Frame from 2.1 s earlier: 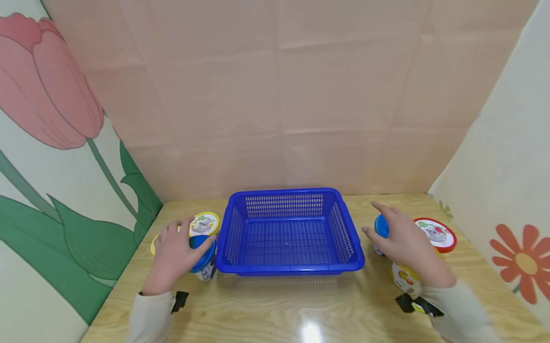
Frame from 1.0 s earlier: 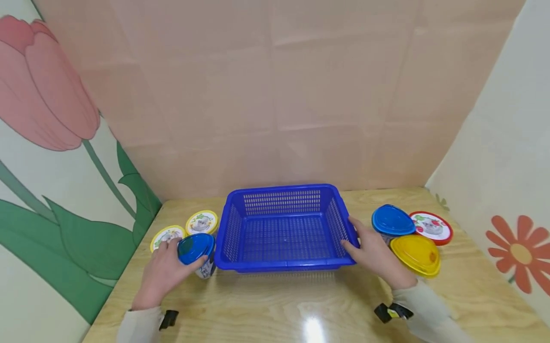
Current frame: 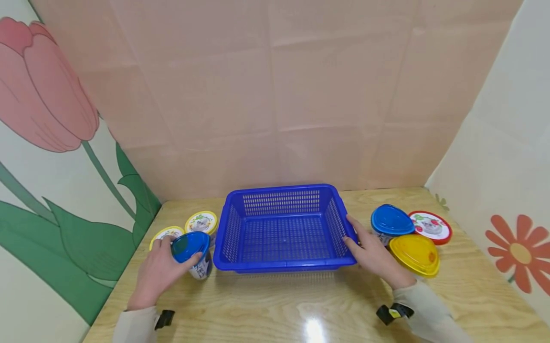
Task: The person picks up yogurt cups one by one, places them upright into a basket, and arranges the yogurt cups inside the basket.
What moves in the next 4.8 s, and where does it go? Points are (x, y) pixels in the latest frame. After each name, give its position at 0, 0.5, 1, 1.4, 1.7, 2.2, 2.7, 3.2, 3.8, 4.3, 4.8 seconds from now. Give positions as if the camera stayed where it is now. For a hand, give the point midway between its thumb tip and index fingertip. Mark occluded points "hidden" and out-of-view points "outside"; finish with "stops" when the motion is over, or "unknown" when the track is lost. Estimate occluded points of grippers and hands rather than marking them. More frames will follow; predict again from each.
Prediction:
yogurt cup with blue lid: (193, 253) (191, 242) (196, 222) (214, 208) (223, 202) (238, 201) (244, 210) (247, 212) stops
left hand: (197, 246) (194, 234) (198, 216) (217, 202) (229, 194) (243, 193) (251, 202) (250, 207) (254, 209) (255, 203) (255, 202)

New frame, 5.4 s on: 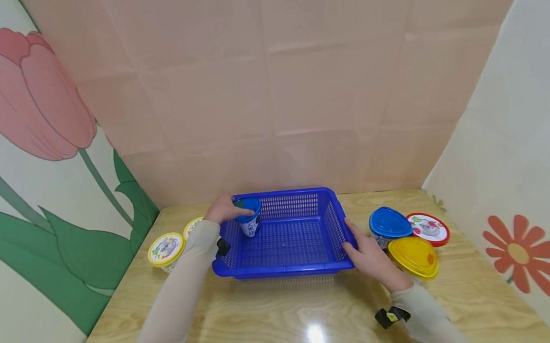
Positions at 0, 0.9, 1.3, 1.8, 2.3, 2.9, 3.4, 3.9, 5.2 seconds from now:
left hand: (253, 207) (253, 205) (252, 205) (239, 211) (201, 234) (170, 248) (176, 249) stops

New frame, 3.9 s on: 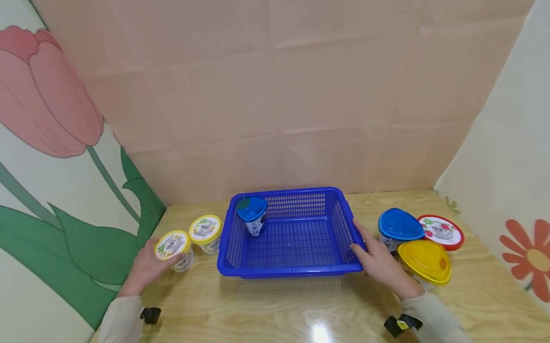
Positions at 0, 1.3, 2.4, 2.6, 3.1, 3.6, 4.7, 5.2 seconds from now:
yogurt cup with yellow-rimmed koala lid: (175, 250) (175, 252) (175, 242) (177, 238) (187, 224) (205, 216) (242, 217) (251, 234)
left hand: (182, 247) (182, 249) (180, 240) (181, 236) (191, 223) (211, 217) (251, 215) (259, 229)

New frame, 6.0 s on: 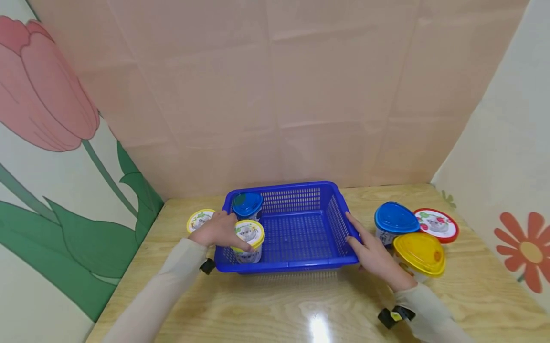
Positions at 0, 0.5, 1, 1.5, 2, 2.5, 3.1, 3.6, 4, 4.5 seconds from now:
left hand: (254, 241) (254, 240) (254, 240) (254, 239) (253, 235) (238, 214) (213, 213) (212, 219) (213, 222) (214, 223)

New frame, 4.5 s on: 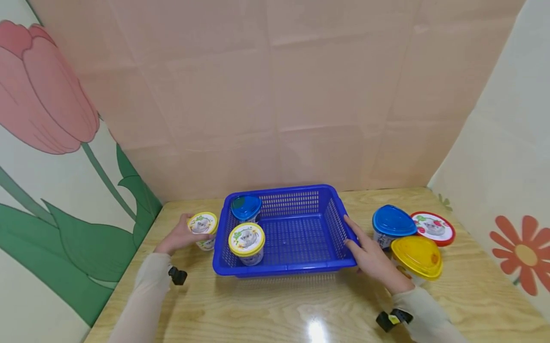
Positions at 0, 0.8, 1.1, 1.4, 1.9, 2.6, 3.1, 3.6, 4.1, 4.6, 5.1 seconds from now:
yogurt cup with yellow-rimmed koala lid: (204, 231) (204, 230) (203, 231) (203, 229) (202, 225) (197, 216) (193, 207) (194, 204) (198, 199) (211, 194) (221, 192)
left hand: (212, 226) (213, 226) (212, 225) (211, 224) (211, 221) (204, 213) (202, 205) (204, 201) (210, 196) (221, 191) (233, 189)

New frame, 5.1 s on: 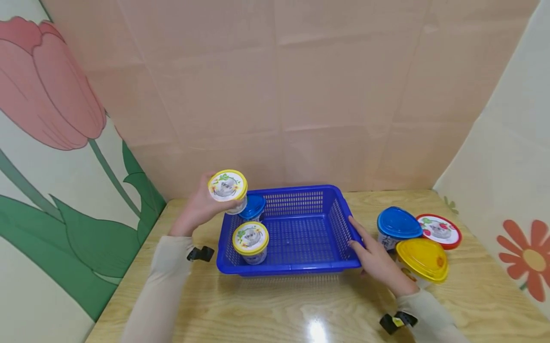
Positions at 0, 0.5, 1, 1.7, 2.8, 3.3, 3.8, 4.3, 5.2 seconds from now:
yogurt cup with yellow-rimmed koala lid: (229, 191) (243, 189) (260, 191) (281, 199) (291, 212) (289, 216) stops
left hand: (238, 188) (251, 186) (270, 187) (292, 194) (303, 204) (301, 207) (299, 209) stops

